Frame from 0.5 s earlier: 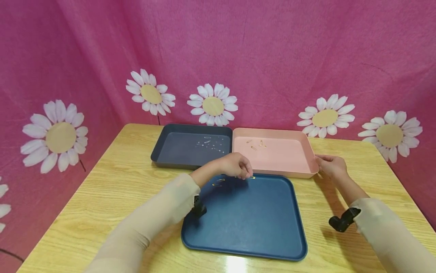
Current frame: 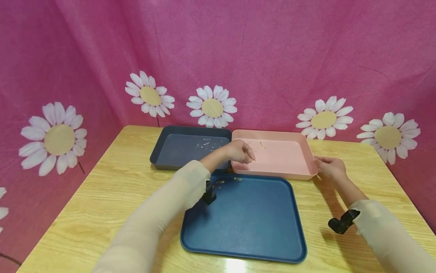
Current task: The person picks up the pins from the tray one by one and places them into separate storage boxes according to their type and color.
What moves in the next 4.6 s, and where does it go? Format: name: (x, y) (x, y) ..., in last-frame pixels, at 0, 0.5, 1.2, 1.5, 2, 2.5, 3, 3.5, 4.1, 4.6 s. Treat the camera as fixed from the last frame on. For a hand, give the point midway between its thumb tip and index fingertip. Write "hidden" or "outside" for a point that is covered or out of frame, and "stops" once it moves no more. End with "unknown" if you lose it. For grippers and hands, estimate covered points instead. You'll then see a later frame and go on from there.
gold safety pin: (253, 161) (262, 148) hidden hidden hidden hidden hidden hidden hidden hidden
gold safety pin: (216, 187) (216, 187) (216, 187) (216, 187) (216, 187) (219, 194) (224, 204) (238, 196) (247, 170) (253, 154)
left hand: (253, 160) (260, 149) (257, 150) (242, 163) (220, 183) (218, 191) (224, 201) (238, 193) (248, 169) (254, 154)

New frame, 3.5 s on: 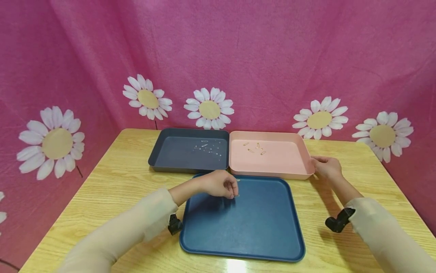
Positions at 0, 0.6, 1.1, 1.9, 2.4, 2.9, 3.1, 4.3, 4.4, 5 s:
gold safety pin: (236, 196) (245, 171) (251, 154) hidden hidden hidden hidden hidden hidden hidden
gold safety pin: (237, 180) (237, 180) (237, 180) (237, 180) (237, 180) (236, 180) (237, 180) (237, 202) (236, 202) (241, 198)
left hand: (236, 194) (246, 170) (251, 154) (249, 152) (240, 168) (235, 185) (236, 185) (236, 198) (235, 198) (238, 194)

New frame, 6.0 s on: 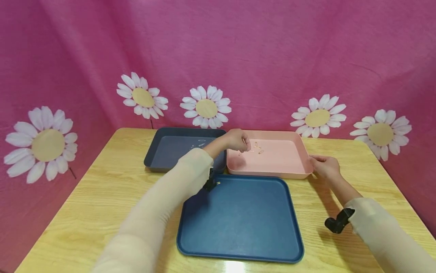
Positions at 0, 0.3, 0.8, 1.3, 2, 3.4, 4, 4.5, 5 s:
gold safety pin: (201, 182) (201, 182) (201, 182) (201, 182) hidden hidden (213, 192) (215, 191) (217, 195)
gold safety pin: (203, 184) (203, 184) (203, 184) (203, 184) hidden (218, 190) stops
gold safety pin: (217, 183) (217, 183) (217, 183) (217, 183) (216, 183) (230, 191) stops
left hand: (250, 150) (253, 146) (249, 149) (235, 167) (218, 183) (217, 188) (216, 187) (216, 191) (214, 192)

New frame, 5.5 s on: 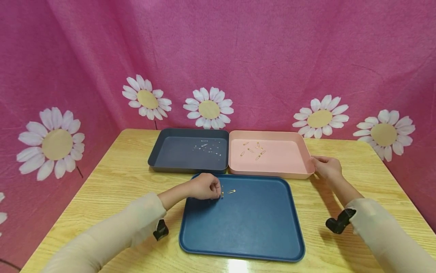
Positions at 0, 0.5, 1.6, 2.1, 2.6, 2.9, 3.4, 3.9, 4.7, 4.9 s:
gold safety pin: (221, 197) (231, 182) (249, 152) hidden hidden hidden hidden hidden hidden hidden
left hand: (220, 193) (231, 179) (249, 151) (248, 148) (247, 151) (245, 155) (235, 170) (227, 186) (219, 188) (219, 188)

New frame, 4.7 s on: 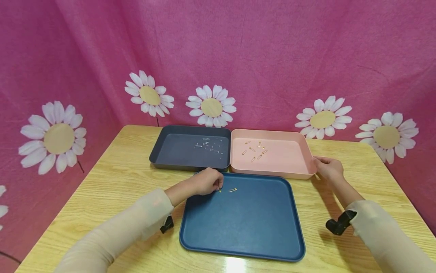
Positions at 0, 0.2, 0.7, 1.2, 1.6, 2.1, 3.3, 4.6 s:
gold safety pin: (220, 190) (219, 189) (220, 189) (228, 187) (234, 182) (240, 169) hidden hidden
left hand: (221, 186) (220, 186) (221, 187) (229, 186) (235, 180) (240, 168) (248, 138) (244, 170)

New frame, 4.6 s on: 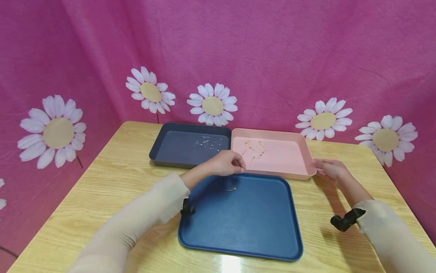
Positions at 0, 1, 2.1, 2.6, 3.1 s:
gold safety pin: (232, 189) (233, 194) (250, 168) (250, 148) hidden
left hand: (245, 170) (233, 192) (248, 167) (248, 149) (247, 137)

